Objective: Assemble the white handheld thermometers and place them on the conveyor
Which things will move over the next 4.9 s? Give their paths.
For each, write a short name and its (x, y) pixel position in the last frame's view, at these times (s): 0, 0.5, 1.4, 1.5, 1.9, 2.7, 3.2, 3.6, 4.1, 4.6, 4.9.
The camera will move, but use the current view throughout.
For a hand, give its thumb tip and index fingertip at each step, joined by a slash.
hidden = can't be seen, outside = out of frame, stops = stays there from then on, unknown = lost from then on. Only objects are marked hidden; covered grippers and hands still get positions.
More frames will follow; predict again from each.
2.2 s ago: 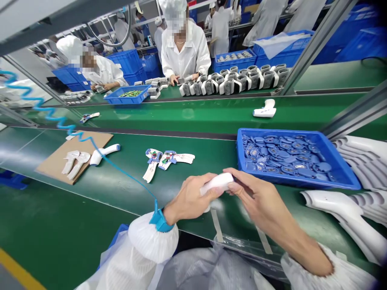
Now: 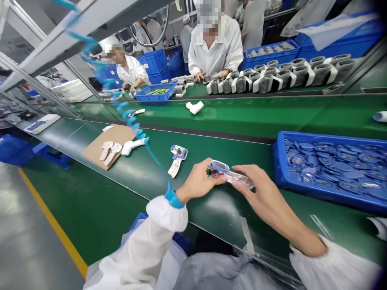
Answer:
white thermometer body with electronics: (227, 172) (264, 207) (273, 207) (274, 207) (284, 219) (282, 218) (268, 213) (263, 218) (251, 212) (254, 219) (247, 196)
white thermometer half shell: (379, 227) (379, 227) (379, 227) (379, 227) (336, 226) (277, 225) (262, 211) (257, 221) hidden hidden hidden
blue oval battery cap: (209, 90) outside stops
left hand: (228, 178)/(221, 170) (259, 209)/(247, 199) (256, 203)/(255, 195) (257, 205)/(254, 195) (271, 208)/(265, 206) (281, 227)/(267, 210) (276, 221)/(255, 200) (243, 224)/(246, 201) (265, 228)/(253, 208) (266, 226)/(254, 210) (244, 204)/(233, 197)
right hand: (234, 178)/(232, 170) (310, 209)/(307, 217) unknown

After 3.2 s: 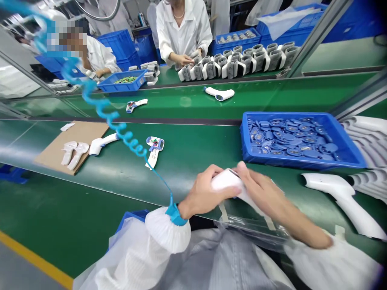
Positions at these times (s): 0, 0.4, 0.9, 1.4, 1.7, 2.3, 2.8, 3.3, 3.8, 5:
white thermometer body with electronics: (235, 184) (231, 191) (222, 185) (227, 191) (218, 175) (201, 159) (215, 170) (220, 167) (228, 173) (228, 179)
white thermometer half shell: (232, 184) (228, 193) hidden hidden hidden hidden hidden hidden hidden hidden
blue oval battery cap: hidden hidden hidden hidden hidden hidden hidden (252, 137) (248, 154) hidden
left hand: (242, 190)/(227, 176) (218, 199)/(220, 179) (234, 198)/(225, 183) (236, 196)/(227, 185) (217, 182)/(208, 177) (208, 152)/(203, 160) (226, 165)/(220, 170) (232, 161)/(225, 166) (235, 179)/(232, 174) (217, 158)/(213, 173)
right hand: (234, 165)/(233, 190) (228, 205)/(231, 213) (221, 165)/(229, 183) (223, 158)/(227, 180) (247, 138)/(244, 144) (252, 140)/(248, 138) (243, 137)/(249, 135) (250, 138)/(246, 138) (260, 151)/(244, 155) (232, 184)/(228, 179)

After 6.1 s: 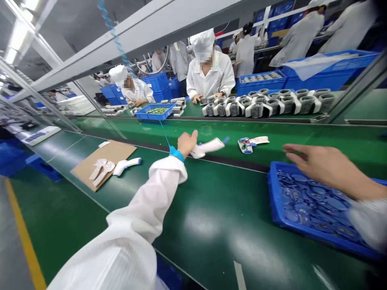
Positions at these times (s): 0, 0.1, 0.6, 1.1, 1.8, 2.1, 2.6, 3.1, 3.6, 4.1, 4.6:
white thermometer body with electronics: (207, 147) (214, 128) stops
white thermometer body with electronics: (252, 143) (252, 143) (273, 130) hidden (260, 247) (262, 256) (269, 268) (271, 277) (254, 281) (241, 246) (231, 216)
blue oval battery cap: (226, 140) (217, 131) hidden hidden hidden hidden hidden hidden hidden hidden hidden
left hand: (196, 134)/(196, 142) (197, 125)/(195, 128) unknown
right hand: (280, 154)/(280, 152) (277, 147)/(279, 147) (269, 142)/(274, 141) (308, 196)/(301, 181) (324, 272)/(318, 284) outside unknown

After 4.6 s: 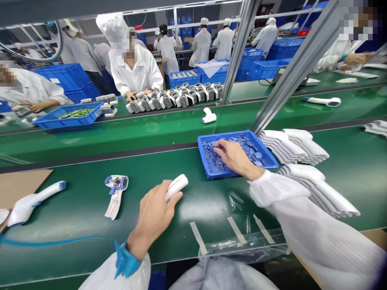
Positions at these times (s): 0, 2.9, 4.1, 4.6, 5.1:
white thermometer body with electronics: (175, 188) (165, 137) stops
white thermometer body with electronics: (115, 194) (111, 195) (205, 204) (212, 205) (213, 206)
white thermometer half shell: (319, 180) (319, 180) (319, 180) (297, 191) (273, 202)
blue oval battery cap: (215, 148) hidden hidden (157, 134) (157, 134)
left hand: (178, 191)/(175, 189) (118, 197)/(107, 196) (202, 204)/(197, 199) (210, 205)/(206, 200) (210, 203)/(211, 200)
right hand: (214, 151)/(212, 150) (187, 208)/(188, 202) (234, 194)/(235, 199) unknown

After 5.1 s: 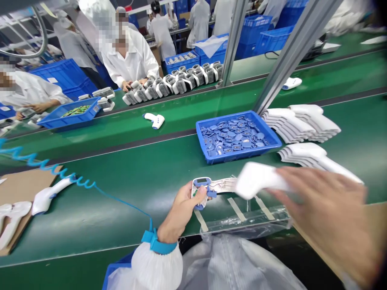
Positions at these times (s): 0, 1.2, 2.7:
white thermometer body with electronics: (210, 188) (202, 199) (168, 180)
left hand: (207, 186)/(210, 184) (205, 205)/(205, 202) (163, 187)/(160, 176)
right hand: (259, 190)/(258, 180) (190, 170)/(202, 193) (212, 128)/(210, 129)

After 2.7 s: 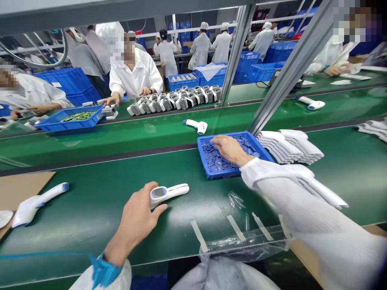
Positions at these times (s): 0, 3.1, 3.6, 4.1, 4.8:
white thermometer body with electronics: (167, 193) (137, 188) (173, 123) stops
white thermometer with blue cap: (38, 202) (38, 202) (77, 191) (104, 183) (178, 209)
left hand: (164, 201)/(161, 189) (141, 166)/(138, 173) unknown

